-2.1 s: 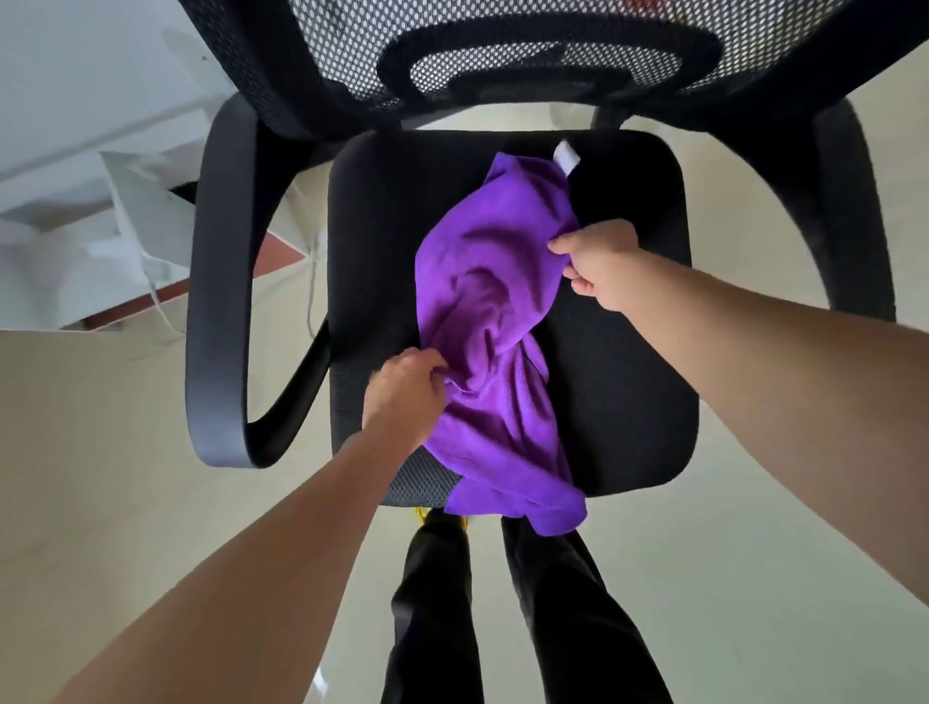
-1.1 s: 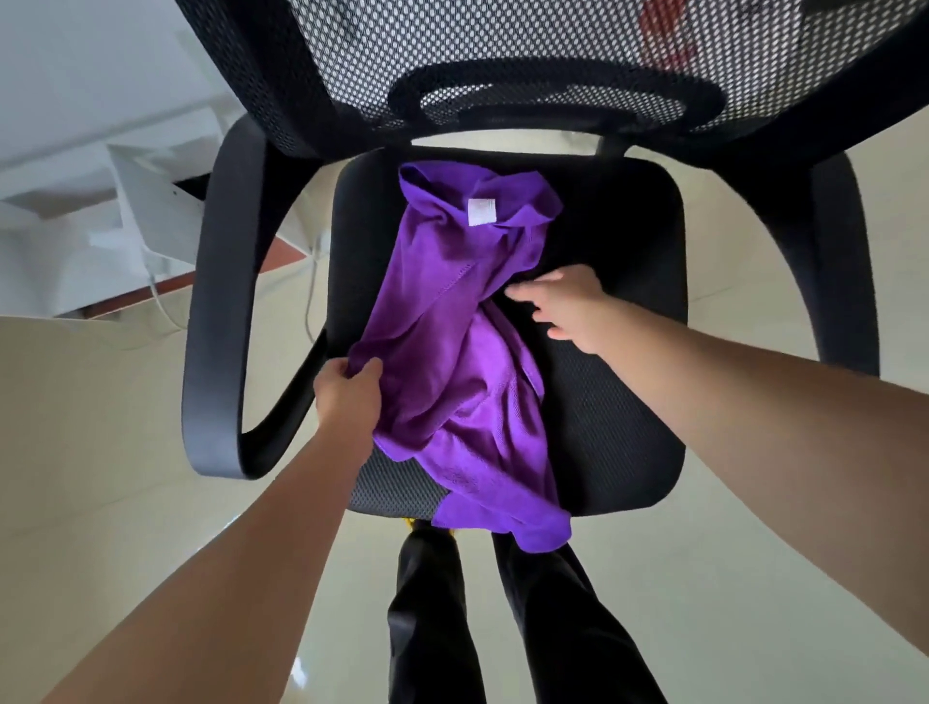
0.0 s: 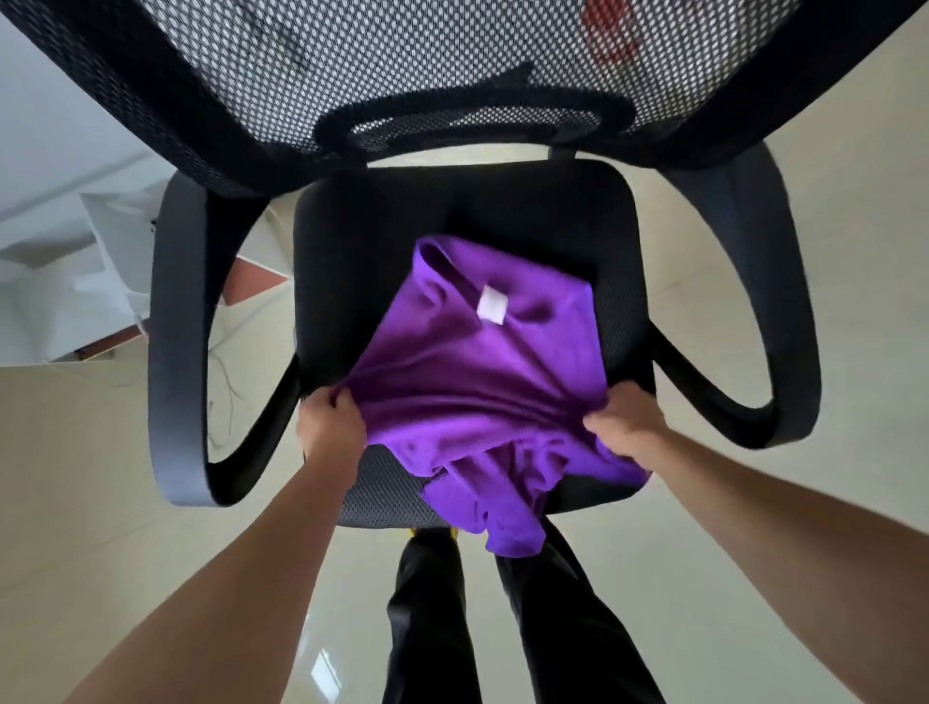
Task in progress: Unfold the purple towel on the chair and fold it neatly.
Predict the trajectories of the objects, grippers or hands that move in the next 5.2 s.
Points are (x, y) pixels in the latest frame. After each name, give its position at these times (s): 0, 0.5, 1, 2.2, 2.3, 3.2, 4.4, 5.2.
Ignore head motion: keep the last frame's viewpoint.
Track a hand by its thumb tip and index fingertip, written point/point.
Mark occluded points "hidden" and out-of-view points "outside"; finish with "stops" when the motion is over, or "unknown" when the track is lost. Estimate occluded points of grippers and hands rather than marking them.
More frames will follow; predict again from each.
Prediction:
purple towel: (486, 389) (501, 410) (483, 354) (482, 363) (481, 360) (481, 364) (481, 355) (500, 600)
left hand: (342, 392)/(348, 399) (399, 372)/(400, 360) (336, 264)/(338, 270) (359, 436)/(349, 444) (374, 443)/(362, 452) (376, 390)/(354, 404) (376, 469)/(382, 484) outside
right hand: (590, 424)/(601, 426) (561, 351)/(563, 337) (610, 208)/(610, 224) (604, 386)/(620, 413) (601, 397)/(612, 418) (601, 377)/(612, 378) (608, 441)/(610, 449) outside

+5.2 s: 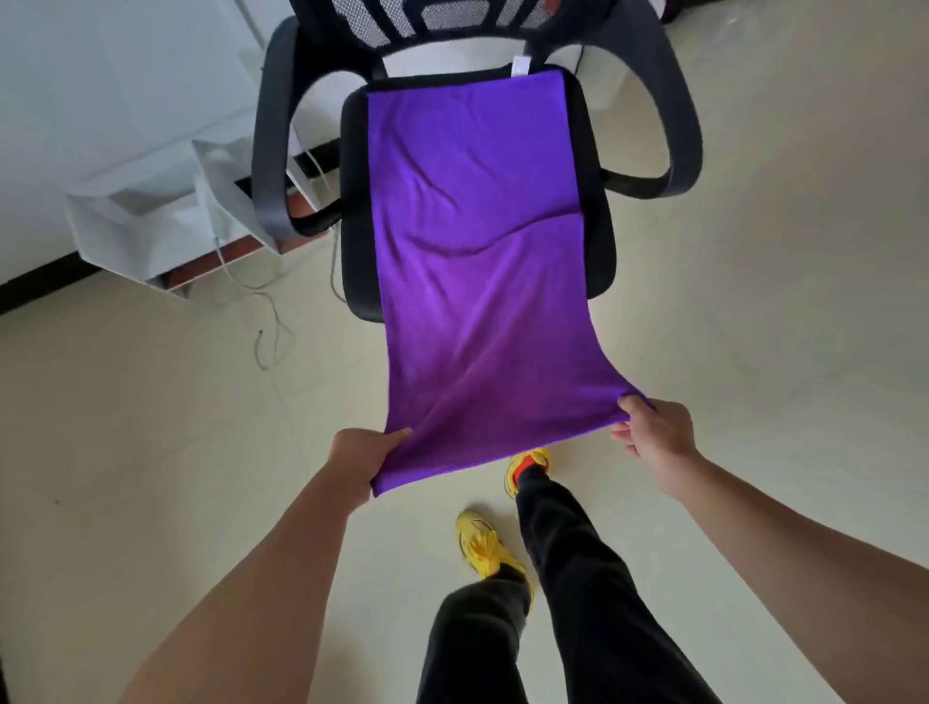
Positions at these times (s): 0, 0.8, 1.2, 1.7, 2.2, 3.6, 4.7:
purple towel: (483, 283) (477, 239) (473, 172) (472, 162) (474, 185) (472, 150) (469, 144)
left hand: (413, 434)/(399, 448) (347, 361)/(350, 352) (336, 159)/(336, 155) (361, 82)/(358, 80) (377, 89)/(366, 100) (398, 250)/(389, 232) (400, 200)/(393, 206)
right hand: (622, 400)/(619, 414) (621, 291)/(618, 308) (587, 106)/(581, 125) (565, 50)/(549, 60) (551, 78)/(541, 79) (574, 188)/(580, 200) (568, 167)/(571, 179)

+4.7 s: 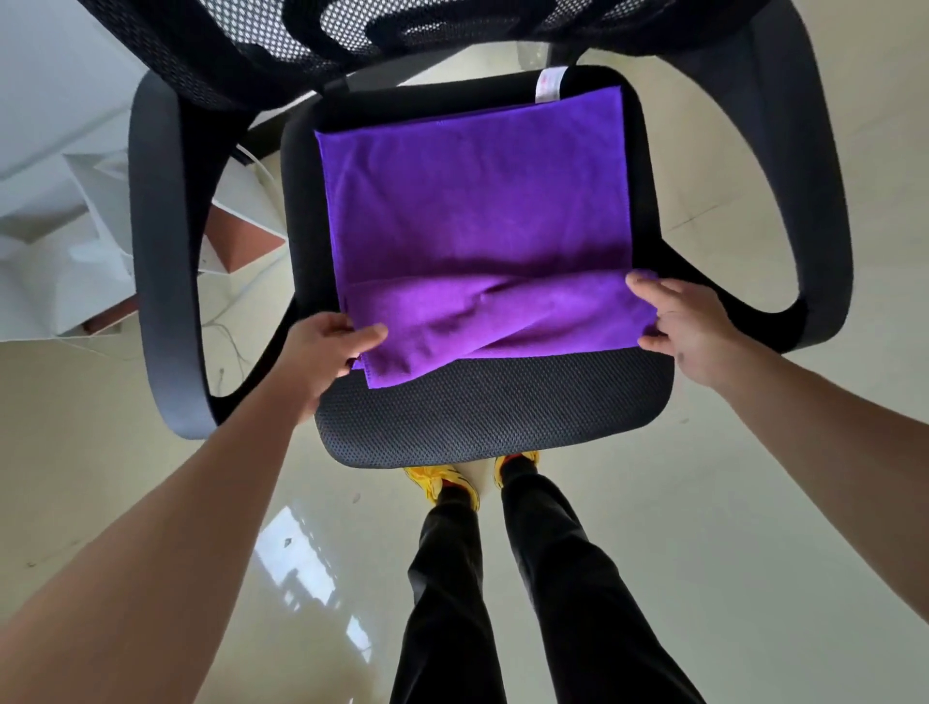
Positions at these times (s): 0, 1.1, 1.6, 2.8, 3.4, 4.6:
purple towel: (482, 240) (487, 268) (489, 288) (477, 199) (476, 196) (434, 245)
left hand: (386, 332)/(376, 335) (368, 441)/(351, 455) (370, 456)/(352, 454) (367, 165)/(355, 127) (367, 273)/(356, 291) (350, 298)/(305, 257)
right hand: (626, 275)/(628, 289) (637, 402)/(644, 407) (642, 412)/(659, 412) (572, 130)/(564, 90) (603, 214)/(618, 236) (477, 213)/(493, 162)

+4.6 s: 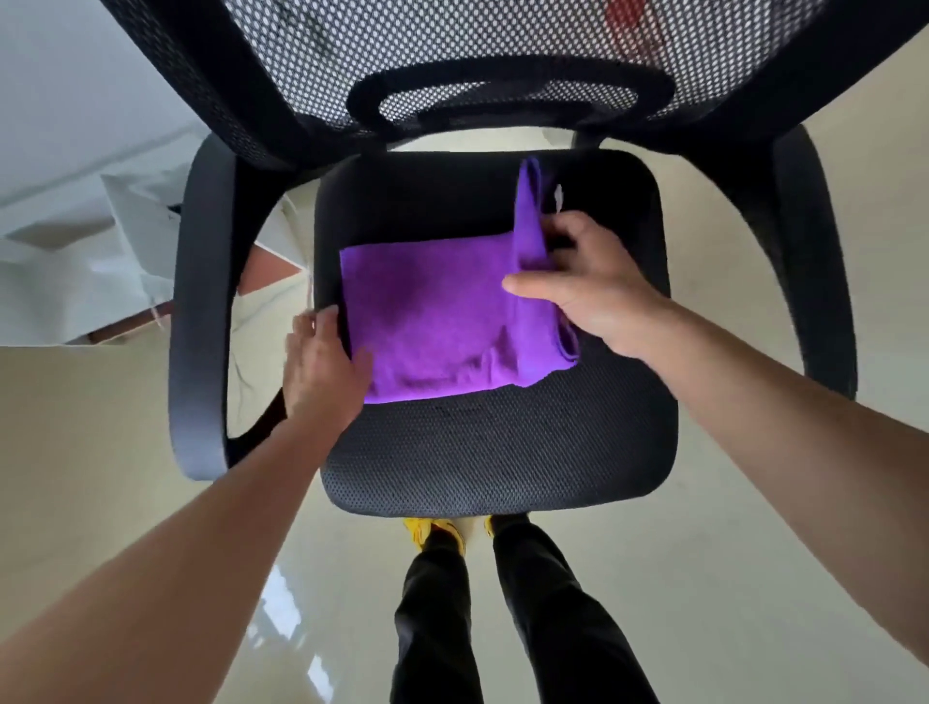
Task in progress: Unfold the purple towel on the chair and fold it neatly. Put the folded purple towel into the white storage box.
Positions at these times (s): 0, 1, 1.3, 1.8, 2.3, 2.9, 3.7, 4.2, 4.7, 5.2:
purple towel: (457, 308) (424, 321) (426, 319) (499, 361) (477, 385) (466, 392) (464, 407) (647, 602) outside outside
left hand: (368, 348)/(328, 304) (400, 364)/(369, 261) (395, 366)/(360, 287) (464, 367)/(467, 358) (475, 318)/(466, 331) (426, 382)/(460, 340) (436, 372)/(485, 328) (569, 593)/(606, 544) outside outside
right hand: (504, 288)/(523, 240) (463, 297)/(463, 244) (474, 324)/(514, 312) (555, 386)/(570, 374) (533, 465)/(514, 415) (476, 467)/(480, 453) (483, 443)/(521, 400) (680, 683)/(712, 634) outside outside

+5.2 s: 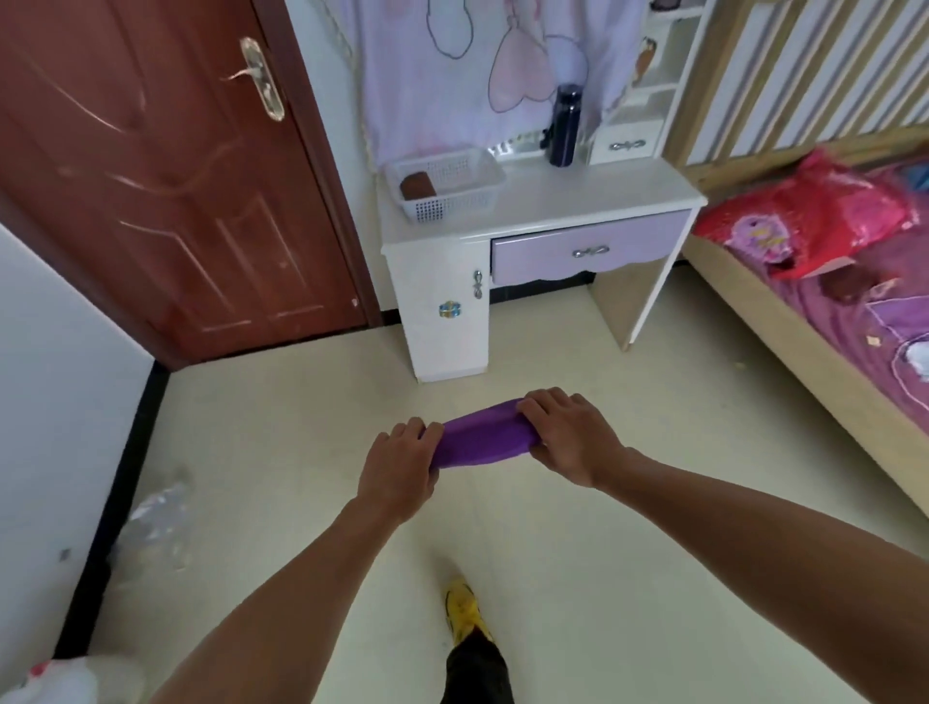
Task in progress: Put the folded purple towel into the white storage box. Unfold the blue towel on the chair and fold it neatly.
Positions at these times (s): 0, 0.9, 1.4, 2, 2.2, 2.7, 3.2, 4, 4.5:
purple towel: (483, 434) (471, 174) (453, 151) (449, 185) (447, 184) (448, 184) (450, 186) hidden hidden
left hand: (428, 480)/(432, 447) (449, 194)/(447, 177) (444, 170)/(433, 165) (448, 193)/(440, 195) (445, 187)/(444, 190) (463, 184)/(459, 200) (454, 177)/(451, 193) (433, 447)/(420, 464) outside
right hand: (539, 452)/(534, 421) (500, 177)/(494, 161) (462, 131)/(457, 127) (444, 171)/(437, 178) (440, 173)/(433, 176) (449, 179)/(433, 179) (438, 166)/(429, 172) (361, 364)/(352, 388) outside

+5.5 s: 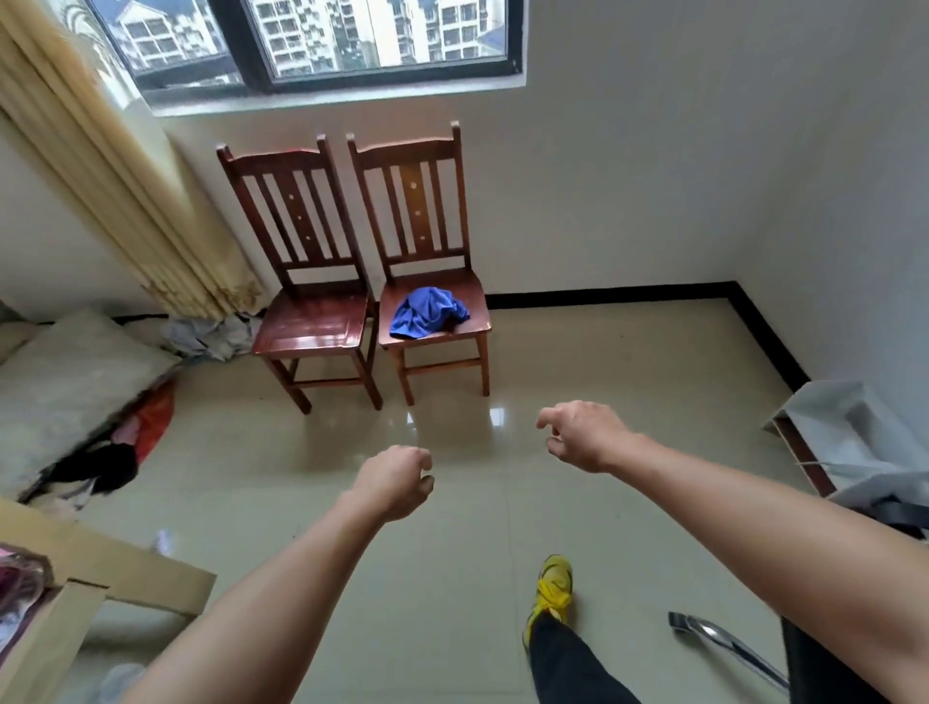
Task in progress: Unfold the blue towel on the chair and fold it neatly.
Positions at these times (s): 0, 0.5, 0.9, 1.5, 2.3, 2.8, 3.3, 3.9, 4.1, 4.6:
left hand: (431, 473)/(429, 464) (390, 319)/(386, 325) (377, 283)/(378, 288) (379, 282)/(379, 289) (401, 313)/(393, 309) (402, 308)/(402, 306) (409, 304)/(409, 303) (412, 294)/(407, 299) (422, 305)/(415, 298) (394, 277)/(404, 286)
right hand: (548, 435)/(534, 422) (478, 285)/(471, 283) (450, 252)/(443, 253) (429, 258)/(427, 261) (436, 297)/(438, 297) (446, 282)/(449, 287) (446, 272)/(449, 275) (457, 296)/(456, 292) (460, 282)/(456, 279) (455, 294)/(463, 292)

